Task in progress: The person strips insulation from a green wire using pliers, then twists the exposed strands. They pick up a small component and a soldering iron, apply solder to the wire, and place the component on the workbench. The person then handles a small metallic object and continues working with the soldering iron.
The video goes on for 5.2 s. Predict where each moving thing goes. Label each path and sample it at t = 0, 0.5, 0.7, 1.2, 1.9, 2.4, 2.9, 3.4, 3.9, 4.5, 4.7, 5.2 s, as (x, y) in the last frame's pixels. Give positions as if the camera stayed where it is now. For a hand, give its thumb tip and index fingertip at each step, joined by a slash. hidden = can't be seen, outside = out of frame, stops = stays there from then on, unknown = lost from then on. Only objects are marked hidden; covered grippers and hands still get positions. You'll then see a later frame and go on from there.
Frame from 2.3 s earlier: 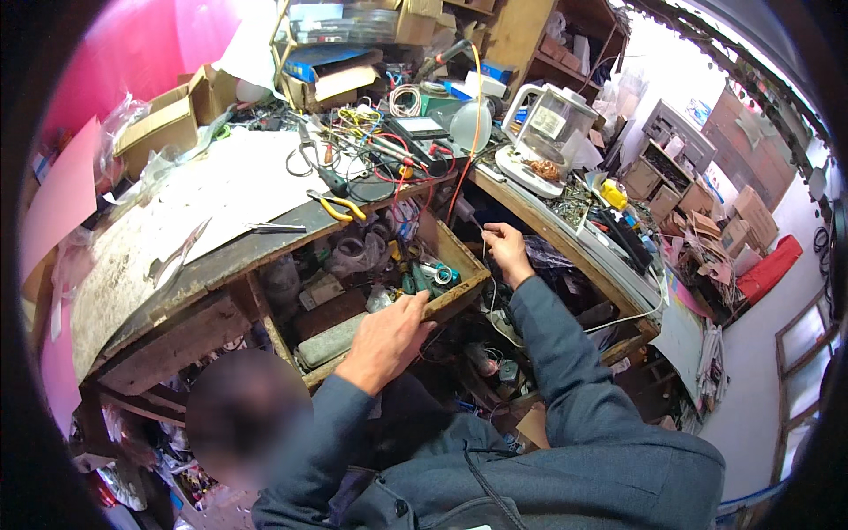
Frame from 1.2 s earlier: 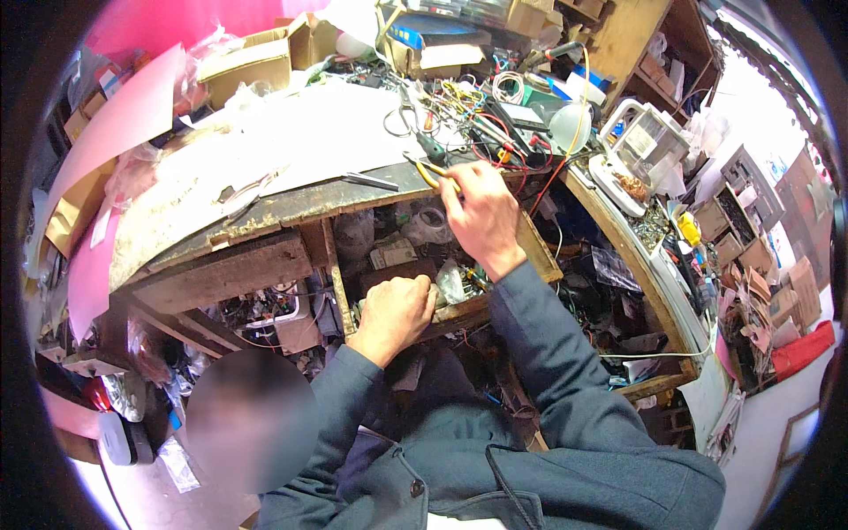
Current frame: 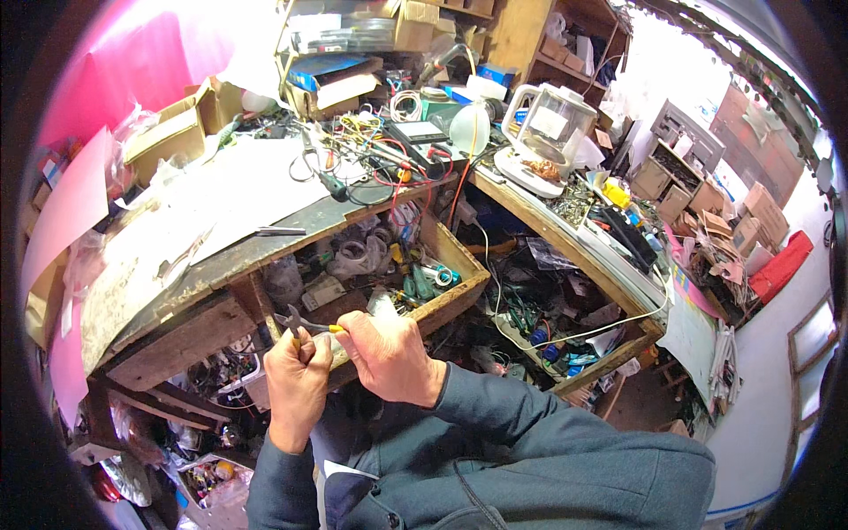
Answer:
yellow-handled pliers: (305, 330) (311, 361) (310, 366) (303, 381) (317, 364) (332, 380) (310, 368) (317, 385) (301, 394) (302, 398) (296, 396) (322, 206)
left hand: (324, 338)/(306, 360) (340, 378)/(318, 395) (345, 385)/(324, 401) (326, 373)/(294, 395) (347, 376)/(327, 396) (357, 386)/(350, 401) (346, 385)/(323, 402) (346, 394)/(327, 417) (332, 405)/(316, 420) (334, 414)/(318, 424) (331, 406)/(320, 413) (351, 341)/(342, 320)
right hand: (341, 337)/(344, 327) (343, 364)/(346, 366) (338, 370)/(343, 376) (345, 372)/(344, 412) (349, 383)/(348, 373) (342, 378)/(344, 392) (339, 367)/(340, 362) (338, 376)/(347, 388) (329, 396)/(334, 387) (319, 393)/(335, 412) (312, 389)/(321, 400) (333, 191)/(343, 202)

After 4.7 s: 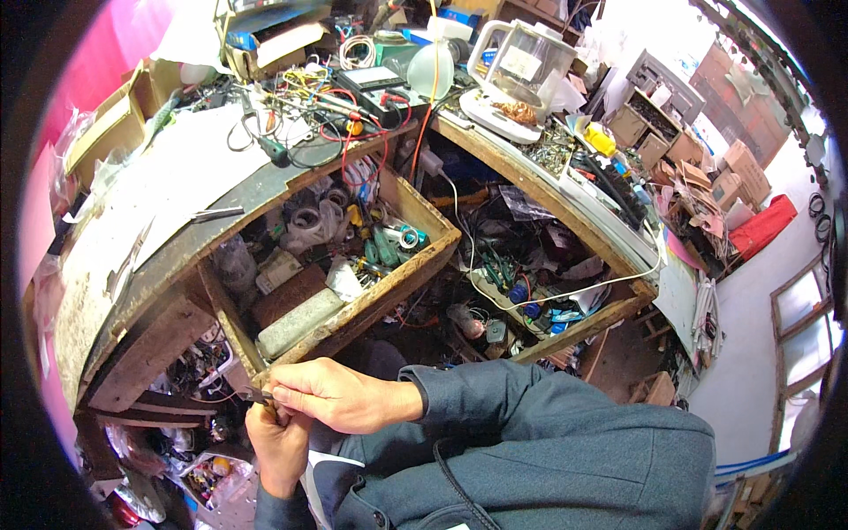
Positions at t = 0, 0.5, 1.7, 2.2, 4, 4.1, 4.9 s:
yellow-handled pliers: (264, 397) (271, 174) (264, 137) stops
grey and orange soldering iron: (407, 2) (407, 2) (407, 2) (407, 2) outside outside (304, 230)
left hand: (303, 401)/(293, 411) (317, 325)/(304, 302) (330, 321)/(322, 325) (334, 307)/(324, 322) (335, 310)/(327, 327) (335, 309)/(327, 326) (342, 313)/(332, 321)
right hand: (275, 394)/(290, 402) (280, 156)/(294, 166) (570, 137)/(574, 125) (313, 185)/(310, 177) outside outside (334, 236)/(318, 218)

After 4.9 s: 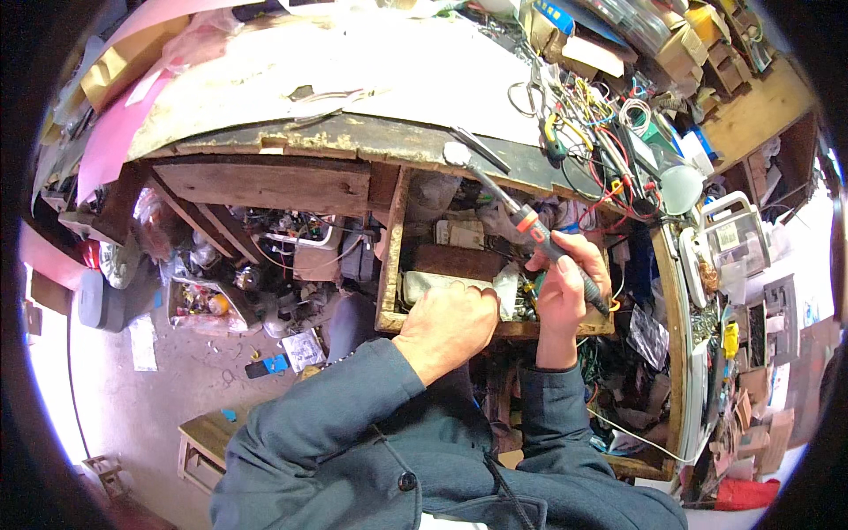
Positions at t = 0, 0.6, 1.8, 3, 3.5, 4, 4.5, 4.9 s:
right hand: (567, 263)/(560, 234) (543, 279)/(544, 249) (546, 279)/(543, 248) (544, 281)/(539, 249) (542, 278)/(537, 250) (541, 277)/(534, 251) (542, 281)/(536, 252) (548, 274)/(547, 245)

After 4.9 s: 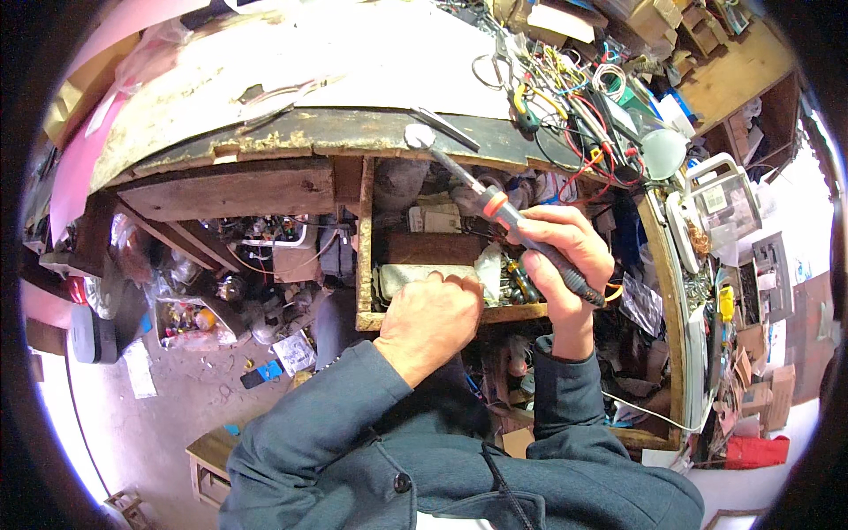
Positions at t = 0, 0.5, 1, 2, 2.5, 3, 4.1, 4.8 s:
grey and orange soldering iron: (501, 209) (512, 202) (522, 197) (493, 219) stops
right hand: (529, 256)/(526, 226) (554, 229)/(540, 205) (571, 222)/(552, 198) (512, 264)/(517, 235) (508, 268)/(511, 238) (506, 268)/(508, 236) (512, 267)/(514, 239) (511, 268)/(517, 237)

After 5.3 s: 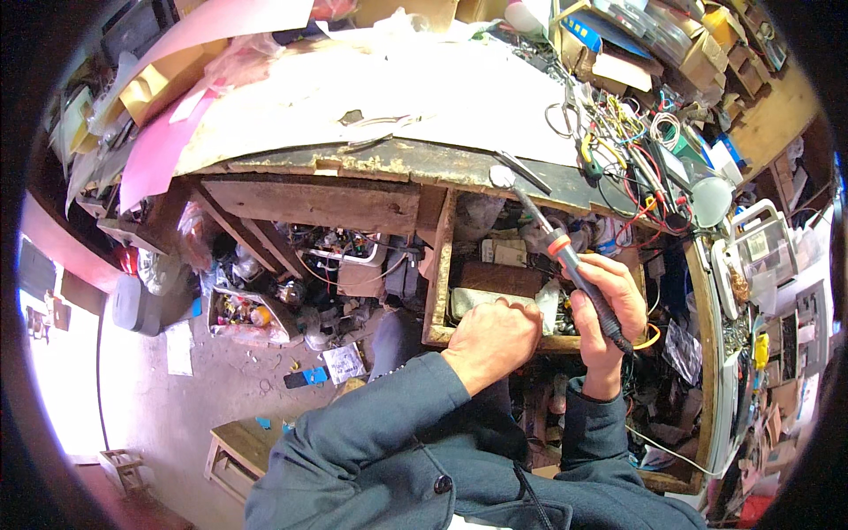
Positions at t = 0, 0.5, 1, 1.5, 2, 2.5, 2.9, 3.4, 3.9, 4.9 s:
grey and orange soldering iron: (563, 252) (562, 256) (559, 254) (605, 231) (602, 212) (599, 208) (598, 206) (598, 205) (598, 206) (633, 220)
right hand: (577, 294)/(584, 265) (575, 296)/(582, 268) (569, 295)/(577, 267) (602, 265)/(617, 241) (600, 236)/(609, 211) (599, 233)/(607, 207) (597, 231)/(605, 205) (598, 232)/(605, 207) (598, 232)/(606, 207) (666, 246)/(657, 230)

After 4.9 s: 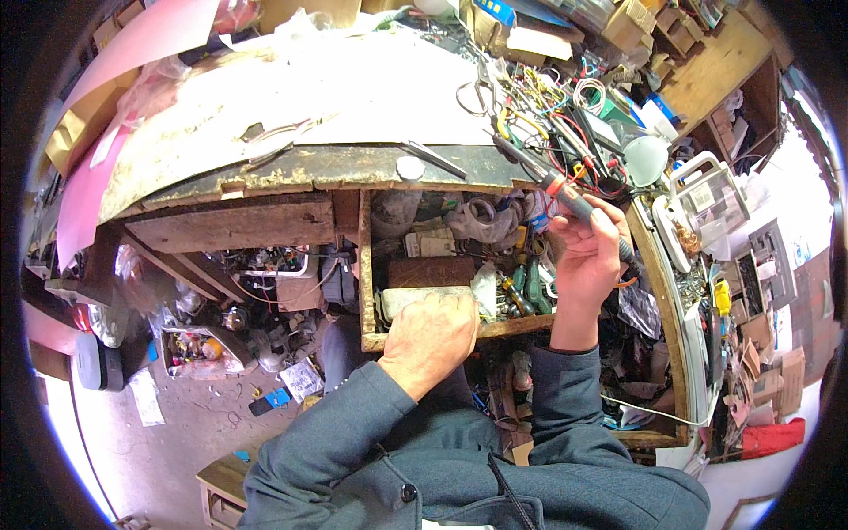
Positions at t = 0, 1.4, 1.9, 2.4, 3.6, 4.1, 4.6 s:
grey and orange soldering iron: (562, 191) (558, 185) (530, 209) (558, 224) (533, 221) (537, 227) (539, 230)
left hand: (474, 312)/(457, 318) (462, 302)/(441, 309) (461, 303)/(441, 309) (473, 308)/(454, 314) (461, 307)/(443, 310) (465, 312)/(447, 316) (467, 313)/(449, 318)
right hand: (601, 213)/(589, 198) (603, 195)/(595, 196) (572, 220)/(566, 214) (594, 234)/(584, 231) (573, 225)/(560, 225) (576, 233)/(564, 231) (578, 235)/(567, 233)

